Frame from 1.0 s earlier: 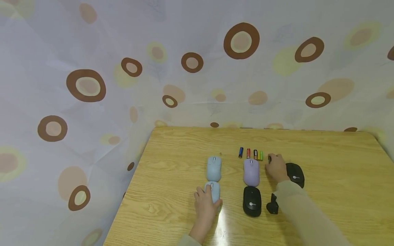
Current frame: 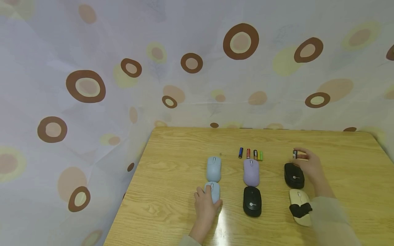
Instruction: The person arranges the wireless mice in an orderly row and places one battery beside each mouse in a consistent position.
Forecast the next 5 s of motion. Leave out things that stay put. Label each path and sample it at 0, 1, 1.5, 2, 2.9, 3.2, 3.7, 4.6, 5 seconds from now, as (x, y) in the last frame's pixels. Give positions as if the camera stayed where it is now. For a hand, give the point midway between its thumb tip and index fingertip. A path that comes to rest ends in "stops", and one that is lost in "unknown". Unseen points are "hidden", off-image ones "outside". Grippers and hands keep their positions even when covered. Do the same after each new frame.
black and green battery: (295, 154) (308, 176) (307, 176) (308, 176) (308, 176) (308, 176) (309, 179) stops
right hand: (293, 153) (308, 173) (307, 173) (307, 173) (308, 171) (308, 169) (301, 156) (266, 151) (264, 152)

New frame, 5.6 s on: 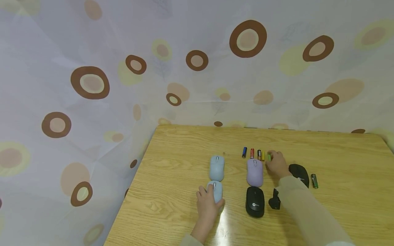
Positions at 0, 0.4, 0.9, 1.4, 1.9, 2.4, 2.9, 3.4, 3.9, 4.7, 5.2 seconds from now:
light green battery: (268, 158) (271, 159) (272, 158) (270, 165) (266, 175) (266, 176) (266, 177) (267, 177) (267, 178) stops
right hand: (270, 156) (271, 159) (273, 156) (272, 163) (269, 172) (268, 175) (267, 175) (267, 175) (268, 169) (267, 151) (267, 152)

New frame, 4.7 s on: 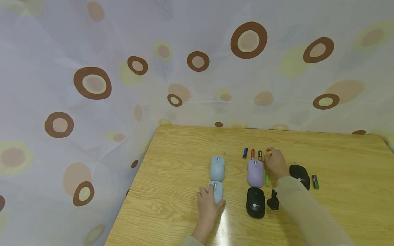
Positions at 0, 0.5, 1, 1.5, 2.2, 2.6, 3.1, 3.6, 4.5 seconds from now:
yellow battery: (264, 156) (264, 156) (265, 156) (267, 158) (268, 153) (248, 155) (233, 166) (228, 169) (227, 169)
right hand: (268, 151) (267, 153) (269, 155) (269, 157) (267, 151) (250, 154) (234, 164) (231, 167) (230, 166)

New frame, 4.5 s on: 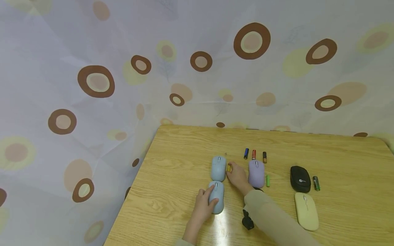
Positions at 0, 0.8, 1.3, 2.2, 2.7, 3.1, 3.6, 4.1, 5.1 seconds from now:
black and copper battery: (265, 157) (265, 157) (265, 157) (266, 156) (268, 158) (270, 158) (275, 151) (303, 166) (322, 209)
right hand: (231, 166) (232, 166) (243, 152) (267, 153) (270, 157) (271, 156) (276, 150) (301, 164) (321, 205)

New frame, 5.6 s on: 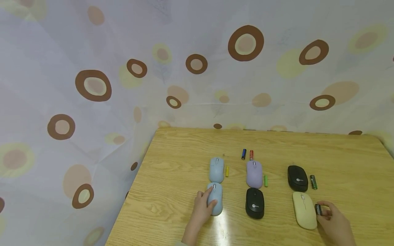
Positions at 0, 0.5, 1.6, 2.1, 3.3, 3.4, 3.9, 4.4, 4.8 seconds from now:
red battery: (251, 155) (251, 155) (251, 155) (251, 155) (251, 155) (252, 155) (256, 156) (256, 158) (259, 155)
right hand: (318, 206) (316, 206) (314, 182) (281, 152) (253, 152) (253, 152) (261, 156) (262, 159) (264, 157)

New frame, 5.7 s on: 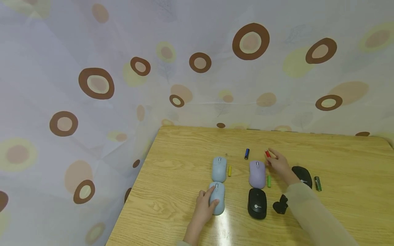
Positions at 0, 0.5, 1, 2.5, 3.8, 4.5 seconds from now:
red battery: (268, 154) (271, 158) (274, 169) (272, 203) (271, 204) (271, 206)
right hand: (270, 151) (273, 155) (276, 162) (272, 199) (273, 196) (304, 198)

